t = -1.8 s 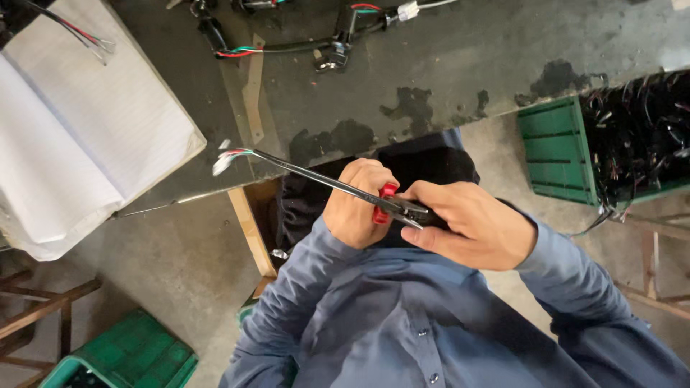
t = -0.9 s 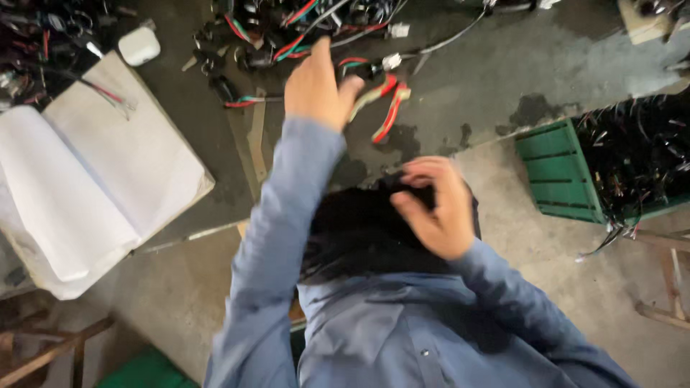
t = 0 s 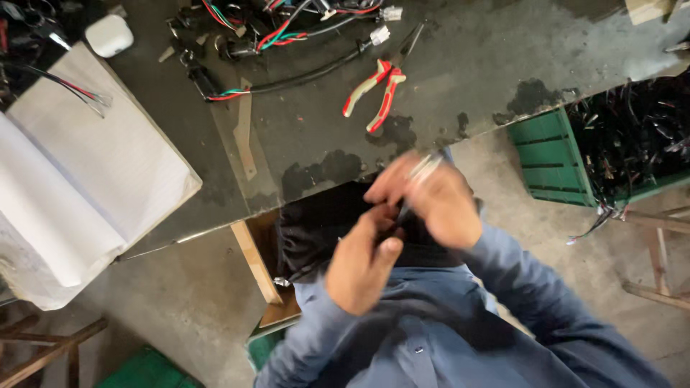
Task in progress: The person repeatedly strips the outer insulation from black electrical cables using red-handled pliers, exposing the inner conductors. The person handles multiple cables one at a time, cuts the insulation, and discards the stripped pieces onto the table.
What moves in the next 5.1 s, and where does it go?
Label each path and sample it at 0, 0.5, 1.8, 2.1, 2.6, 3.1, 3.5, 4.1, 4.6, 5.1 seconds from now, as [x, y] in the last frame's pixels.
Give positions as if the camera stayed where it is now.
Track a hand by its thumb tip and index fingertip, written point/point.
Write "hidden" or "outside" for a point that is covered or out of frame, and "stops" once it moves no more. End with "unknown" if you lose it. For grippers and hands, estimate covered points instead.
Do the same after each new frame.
red-handled needle-nose pliers: [386, 83] [386, 83] [386, 83] [386, 83] [386, 83] [375, 181] [381, 201] [370, 219] [368, 219] [376, 225]
black cable with key switch: [403, 210] [275, 213] [328, 163] [313, 183] [352, 179] [433, 122] [345, 152] [340, 154] [332, 155] [333, 217]
left hand: [392, 225]/[392, 216] [284, 223]/[314, 222] [362, 213]/[345, 185] [377, 213]/[377, 192] [402, 226]/[399, 207] [388, 191]/[375, 179] [395, 205]/[388, 191] [374, 229]/[364, 215] [378, 228]/[365, 215] [386, 210]/[377, 197]
right hand: [420, 167]/[413, 179] [368, 234]/[370, 214] [367, 218]/[368, 191] [377, 215]/[381, 197] [406, 224]/[395, 217] [435, 193]/[434, 168] [400, 210]/[385, 177] [389, 209]/[383, 185] [392, 202]/[394, 178] [409, 256]/[419, 236]

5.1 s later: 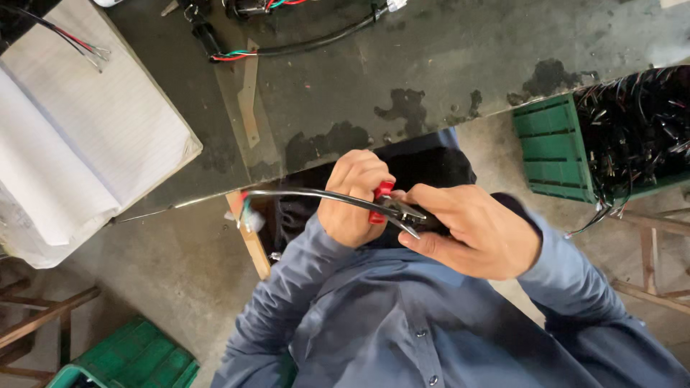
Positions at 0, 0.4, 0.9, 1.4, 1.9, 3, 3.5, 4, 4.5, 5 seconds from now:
red-handled needle-nose pliers: [386, 205] [373, 214] [391, 75] stops
black cable with key switch: [340, 197] [344, 156] hidden hidden hidden hidden hidden hidden hidden hidden
black cable with key switch: [296, 47] [296, 47] [296, 47] [437, 177] [361, 147] [402, 200] [320, 177] [328, 162] [332, 144] [336, 151]
left hand: [393, 193]/[386, 178] [381, 215]/[369, 204] [326, 63]/[318, 29] [390, 207]/[391, 197] [363, 181]/[381, 196] [388, 217]/[395, 228] [321, 200]/[352, 214] [374, 196]/[357, 173] [367, 197]/[353, 173] [375, 207]/[360, 177]
right hand: [415, 240]/[426, 221] [396, 207]/[397, 191] [450, 172]/[460, 160] [418, 175]/[406, 173] [397, 221]/[387, 194] [399, 207]/[384, 177] [387, 212]/[371, 196] [384, 204]/[383, 187] [376, 214]/[378, 191] [377, 212]/[380, 192]

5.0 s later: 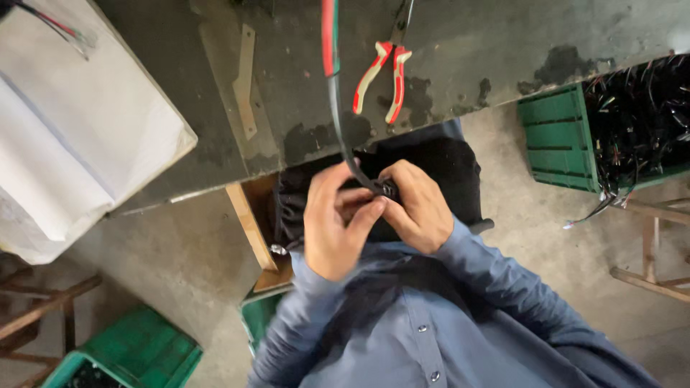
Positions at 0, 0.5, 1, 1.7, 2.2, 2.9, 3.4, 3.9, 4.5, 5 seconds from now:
red-handled needle-nose pliers: [390, 63] [390, 63] [408, 47] [393, 188] [379, 199] [387, 196] [375, 149] outside stops
black cable with key switch: [342, 140] [329, 156] [458, 63] [349, 130] [354, 117] [324, 175] [669, 13] hidden hidden hidden
black cable with key switch: hidden hidden hidden hidden hidden hidden hidden outside [422, 183] [290, 155]
left hand: [380, 199]/[365, 166] [387, 214]/[393, 199] [424, 79]/[393, 40] [400, 202]/[394, 186] [384, 206]/[370, 196] [393, 185]/[389, 168] [373, 153]/[369, 137] outside [410, 202]/[405, 195] [311, 179]/[342, 181]
right hand: [380, 202]/[384, 181] [395, 218]/[390, 211] [446, 152]/[457, 126] [411, 194]/[399, 167] [402, 185]/[398, 163] [415, 230]/[414, 207] [573, 86]/[644, 55] [395, 190]/[401, 164] [471, 125]/[448, 141] [370, 198]/[383, 179]

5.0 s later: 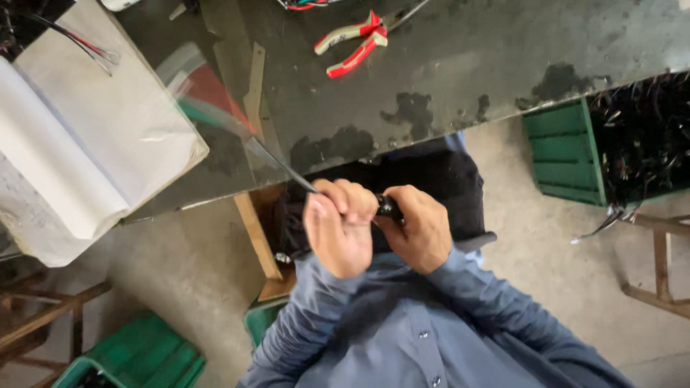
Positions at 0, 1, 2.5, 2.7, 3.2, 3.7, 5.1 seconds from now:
red-handled needle-nose pliers: [369, 36] [369, 36] [394, 204] [386, 205] [382, 215] [380, 214] [391, 71]
black cable with key switch: [296, 178] [323, 172] [355, 149] [347, 153] [358, 141] [344, 135] hidden
left hand: [315, 200]/[344, 202] [387, 212]/[378, 184] [401, 217]/[397, 201] [395, 220]/[389, 203] [381, 225]/[371, 211] [391, 226]/[378, 210] [358, 13]/outside
right hand: [373, 218]/[385, 199] [383, 213]/[388, 195] [418, 218]/[407, 182] [403, 210]/[394, 177] [401, 206]/[399, 183] [405, 203]/[404, 177] [377, 234]/[384, 213]

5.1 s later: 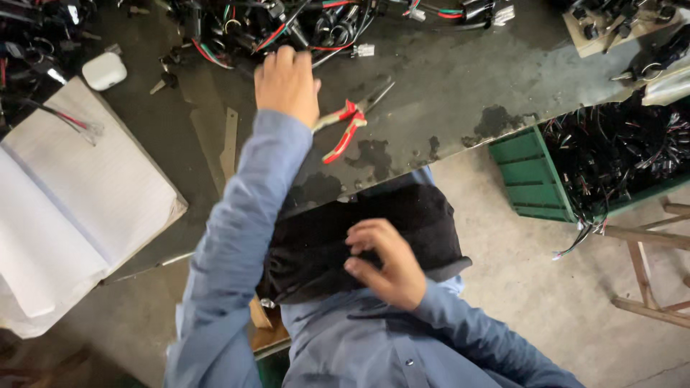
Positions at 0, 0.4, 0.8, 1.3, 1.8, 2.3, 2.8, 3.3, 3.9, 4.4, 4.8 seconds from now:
black cable with key switch: [307, 59] [341, 128] [301, 145] [374, 231] [275, 219] [273, 235] [379, 240] [266, 213] [289, 216] [325, 197] [298, 198]
left hand: [314, 74]/[310, 58] [330, 159]/[318, 142] [280, 205]/[291, 192] [366, 247]/[365, 240] [281, 232]/[311, 238] [276, 253]/[313, 252] [361, 254]/[364, 262] [265, 226]/[297, 235] [343, 243]/[323, 223] [344, 251]/[322, 224] [353, 246]/[352, 226]
right hand: [351, 263]/[355, 242] [378, 223]/[374, 198] [385, 125]/[393, 92] [396, 168]/[385, 184] [346, 256]/[347, 234] [353, 248]/[351, 227] [421, 210]/[398, 230] [348, 256]/[347, 241] [357, 251]/[351, 237] [352, 252]/[350, 231] [357, 251]/[361, 234]

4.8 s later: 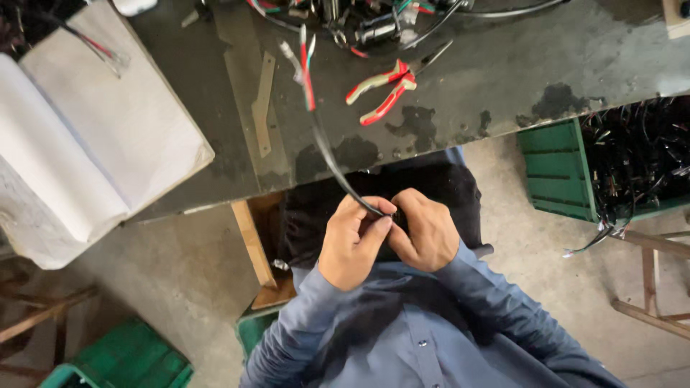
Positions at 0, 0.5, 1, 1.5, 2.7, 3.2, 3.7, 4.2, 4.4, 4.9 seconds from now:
red-handled needle-nose pliers: [398, 81] [398, 81] [386, 205] [396, 200] [383, 220] [335, 162] [324, 101] stops
black cable with key switch: [332, 164] [374, 180] [452, 123] [363, 143] [322, 197] hidden hidden hidden hidden hidden
black cable with key switch: hidden hidden hidden hidden hidden hidden outside [408, 210] [399, 208] [409, 193]
left hand: [385, 223]/[387, 201] [427, 239]/[422, 206] [399, 224]/[390, 216] [405, 216]/[399, 202] [389, 219]/[381, 200] [349, 174]/[331, 144] [410, 1]/outside [389, 222]/[390, 213] [386, 226]/[388, 217] [381, 213]/[385, 217]
right hand: [389, 229]/[394, 211] [439, 233]/[428, 219] [448, 206]/[452, 182] [417, 203]/[408, 172] [405, 242]/[403, 222] [470, 177]/[491, 145] [412, 211]/[421, 198] [448, 181]/[438, 168] [470, 162]/[433, 135] [430, 160]/[409, 159]

